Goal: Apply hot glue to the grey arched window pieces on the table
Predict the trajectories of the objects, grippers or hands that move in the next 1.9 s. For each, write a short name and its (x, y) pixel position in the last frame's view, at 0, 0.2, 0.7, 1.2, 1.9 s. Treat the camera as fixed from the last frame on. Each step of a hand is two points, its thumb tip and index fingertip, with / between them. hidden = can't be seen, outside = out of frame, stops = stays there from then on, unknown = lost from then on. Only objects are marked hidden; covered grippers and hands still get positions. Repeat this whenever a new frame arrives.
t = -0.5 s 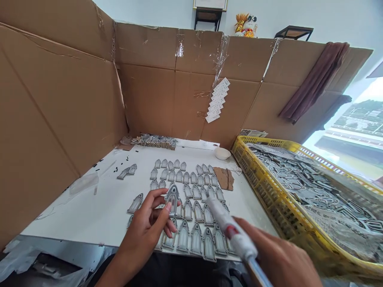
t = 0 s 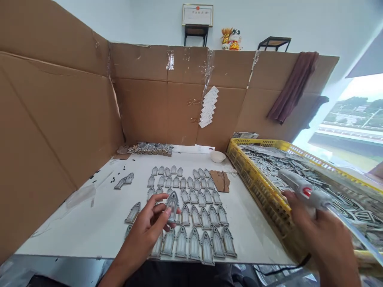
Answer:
white hot glue gun: (305, 194) (308, 191) (314, 191) (324, 192) (324, 191)
grey arched window piece: (172, 206) (176, 182) (184, 168) hidden hidden
left hand: (171, 203)/(168, 198) (178, 181)/(174, 179) (188, 165)/(184, 164) (193, 170)/(190, 165) (199, 168)/(197, 164)
right hand: (282, 190)/(286, 207) (288, 189)/(282, 199) (294, 187)/(281, 198) (300, 188)/(285, 201) (303, 188)/(284, 198)

